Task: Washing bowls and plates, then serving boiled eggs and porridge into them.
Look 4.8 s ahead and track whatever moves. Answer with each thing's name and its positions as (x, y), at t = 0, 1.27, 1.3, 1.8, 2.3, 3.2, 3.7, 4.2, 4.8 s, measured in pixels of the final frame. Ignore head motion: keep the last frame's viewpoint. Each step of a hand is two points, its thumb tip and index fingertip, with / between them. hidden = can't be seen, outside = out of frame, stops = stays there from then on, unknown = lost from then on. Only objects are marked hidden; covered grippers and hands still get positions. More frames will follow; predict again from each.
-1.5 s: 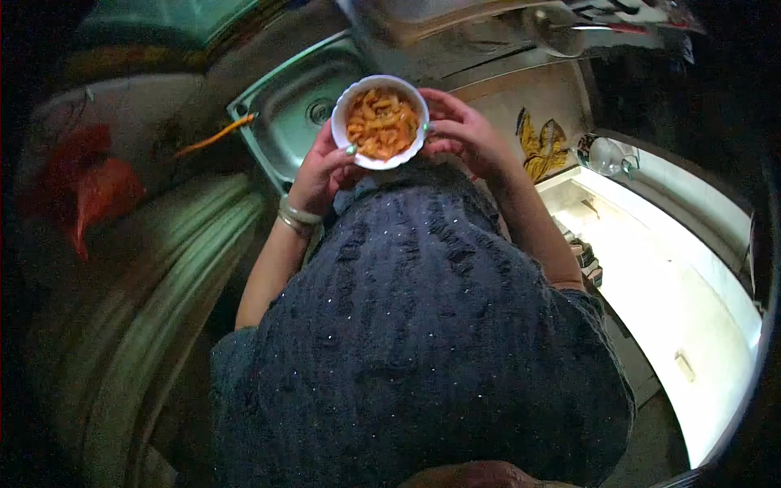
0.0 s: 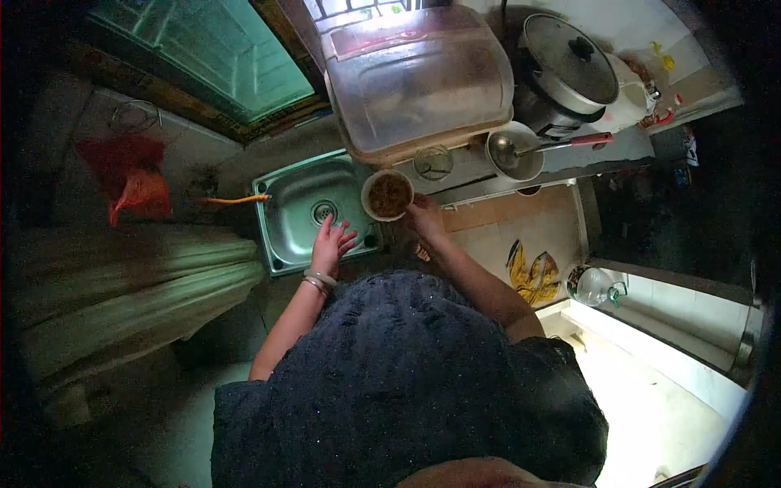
left hand: (340, 225)/(330, 215) (203, 211)/(197, 214) (199, 207)/(191, 210) (199, 188)/(197, 185) (197, 183)/(192, 184) (292, 184)/(305, 190) (292, 195)/(299, 196) (201, 190)/(196, 185) (202, 184)/(198, 186)
right hand: (405, 204)/(407, 196) (335, 228)/(331, 235) (330, 222)/(325, 228) (307, 189)/(303, 194) (304, 186)/(300, 191) (293, 192)/(292, 196) (287, 188)/(290, 195) (290, 213)/(292, 212) (282, 221)/(284, 213)

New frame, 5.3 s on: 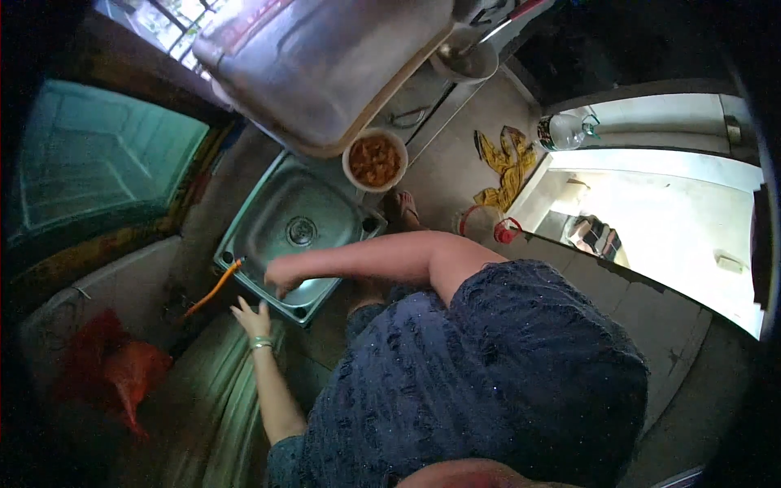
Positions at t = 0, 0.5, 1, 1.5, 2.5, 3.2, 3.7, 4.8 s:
translucent dish box lid: (323, 63) (323, 63) (323, 63) (323, 63) (323, 63) (323, 63) (336, 40) (381, 26)
left hand: (264, 302)/(240, 296) (316, 304)/(296, 305) (338, 290)/(325, 291) (333, 293)/(308, 290) (334, 288)/(315, 286) (349, 239)/(325, 249) (399, 99)/(394, 87) (411, 88)/(416, 76)
right hand: (284, 301)/(274, 285) (319, 327)/(306, 318) (322, 338)/(303, 340) (363, 317)/(340, 316) (470, 189)/(463, 171) (503, 116)/(491, 108) (507, 122)/(494, 118) (506, 132)/(495, 124)

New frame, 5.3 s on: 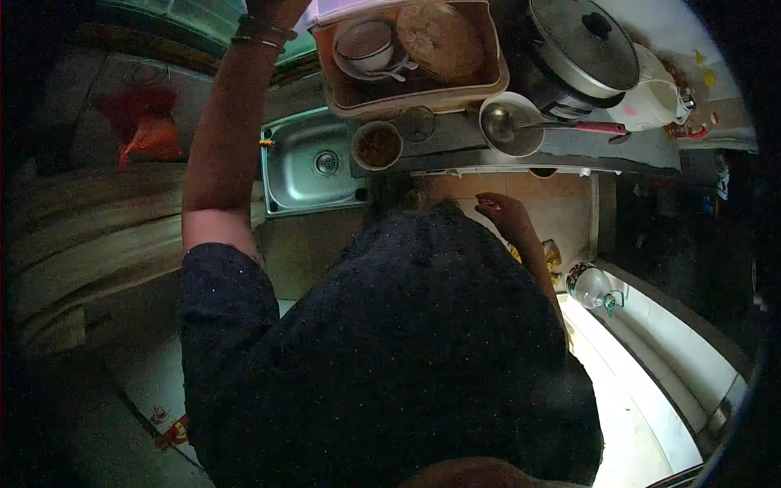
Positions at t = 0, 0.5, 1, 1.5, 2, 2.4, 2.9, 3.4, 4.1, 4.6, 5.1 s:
translucent dish box lid: (366, 5) (348, 9) (363, 10) stops
left hand: outside outside (341, 64)/(336, 51) (353, 75)/(351, 73) (359, 54)/(361, 57) (359, 51)/(365, 54) (361, 51)/(364, 50) (369, 63)/(362, 56) (426, 73)/(423, 79) (439, 68)/(442, 75) (436, 60)/(443, 66)
right hand: (478, 209)/(480, 199) (479, 208)/(481, 199) (483, 206)/(484, 197) (483, 202)/(484, 194) (490, 209)/(493, 201) (491, 209)/(494, 201) (492, 209)/(494, 200) (489, 211)/(492, 201) (489, 209)/(491, 200) (491, 212)/(493, 203) (492, 217)/(494, 207)

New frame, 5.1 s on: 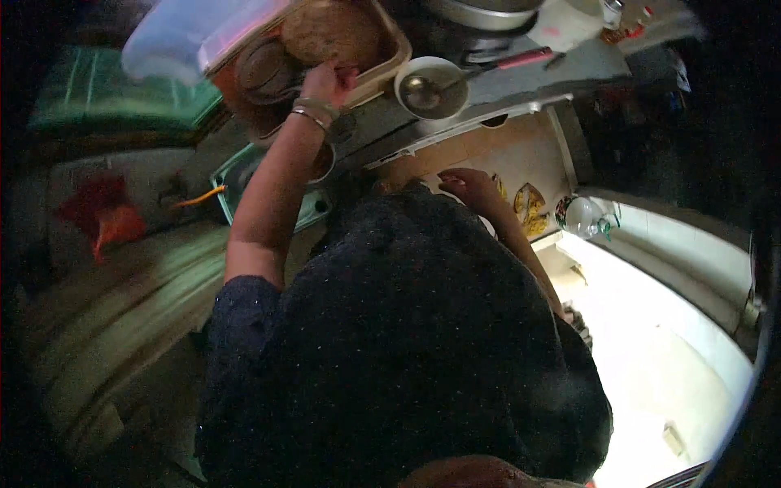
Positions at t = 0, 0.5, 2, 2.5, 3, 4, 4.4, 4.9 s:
white plate with dark rim: hidden hidden hidden (560, 87) (560, 87) (556, 81) (558, 94) (578, 145)
left hand: (336, 57)/(345, 59) (328, 55)/(340, 55) (445, 174)/(452, 175) (531, 178)/(531, 174) (574, 157)/(567, 154) (562, 85)/(551, 72) (556, 83)/(544, 75) (567, 112)/(560, 94)
right hand: (443, 186)/(443, 175) (441, 184)/(442, 174) (467, 207)/(470, 206) (538, 211)/(538, 207) (564, 194)/(562, 190) (554, 87)/(551, 89) (561, 106)/(559, 105) (586, 166)/(585, 165)

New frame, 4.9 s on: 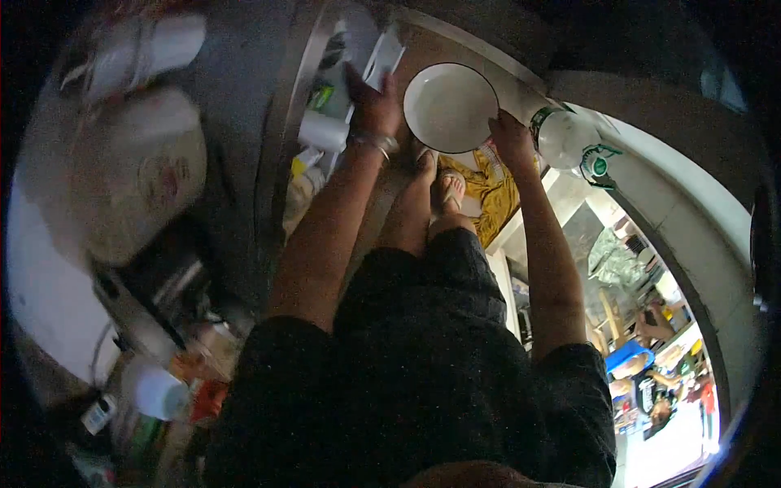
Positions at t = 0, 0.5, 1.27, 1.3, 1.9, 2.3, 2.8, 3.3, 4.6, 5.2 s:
white plate with dark rim: (450, 107) (398, 276) (319, 368) (317, 369) (295, 356) (281, 330) (275, 322) (273, 328) stops
left hand: (385, 82)/(351, 70) (381, 294)/(381, 275) (332, 372)/(335, 365) (330, 374)/(333, 368) (267, 387)/(266, 386) (238, 348)/(236, 346) (238, 348)/(236, 348) (273, 335)/(274, 329) (265, 329)/(271, 323) (267, 330)/(272, 323)
right hand: (491, 123)/(491, 117) (438, 274)/(437, 261) (318, 361)/(306, 354) (318, 361)/(305, 353) (301, 350)/(293, 340) (291, 336)/(290, 321) (284, 324)/(280, 311) (282, 320)/(277, 311) (283, 332)/(279, 327) (273, 328)/(268, 320)

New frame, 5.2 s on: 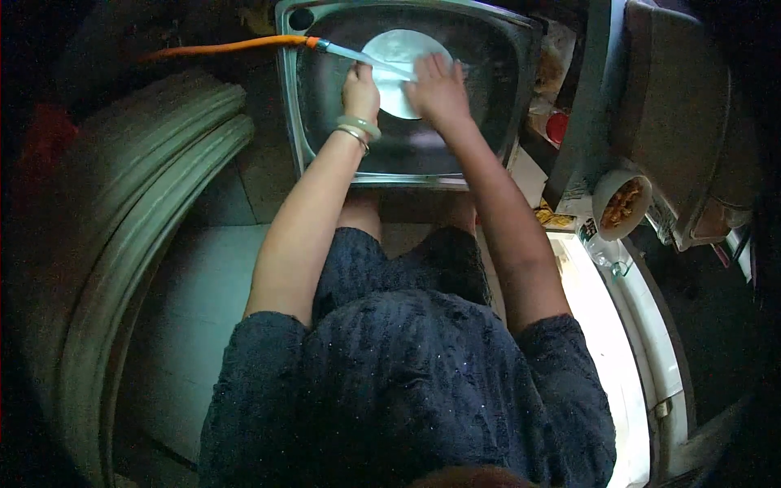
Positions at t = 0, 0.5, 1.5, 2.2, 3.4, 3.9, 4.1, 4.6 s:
white plate with dark rim: (405, 73) (405, 73) (401, 74) (399, 84) (405, 77) (386, 68) (417, 76) (418, 79)
left hand: (366, 59)/(374, 62) (362, 55)/(371, 63) (369, 52)/(377, 53) (348, 70)/(375, 70) (368, 64)/(383, 65) (347, 57)/(363, 59) (369, 57)/(386, 60) (369, 55)/(384, 57)
right hand: (409, 80)/(413, 58) (412, 96)/(415, 78) (377, 114)/(374, 92) (436, 61)/(422, 52) (410, 98)/(416, 86) (399, 123)/(393, 107) (402, 76)/(411, 49) (403, 80)/(414, 56)

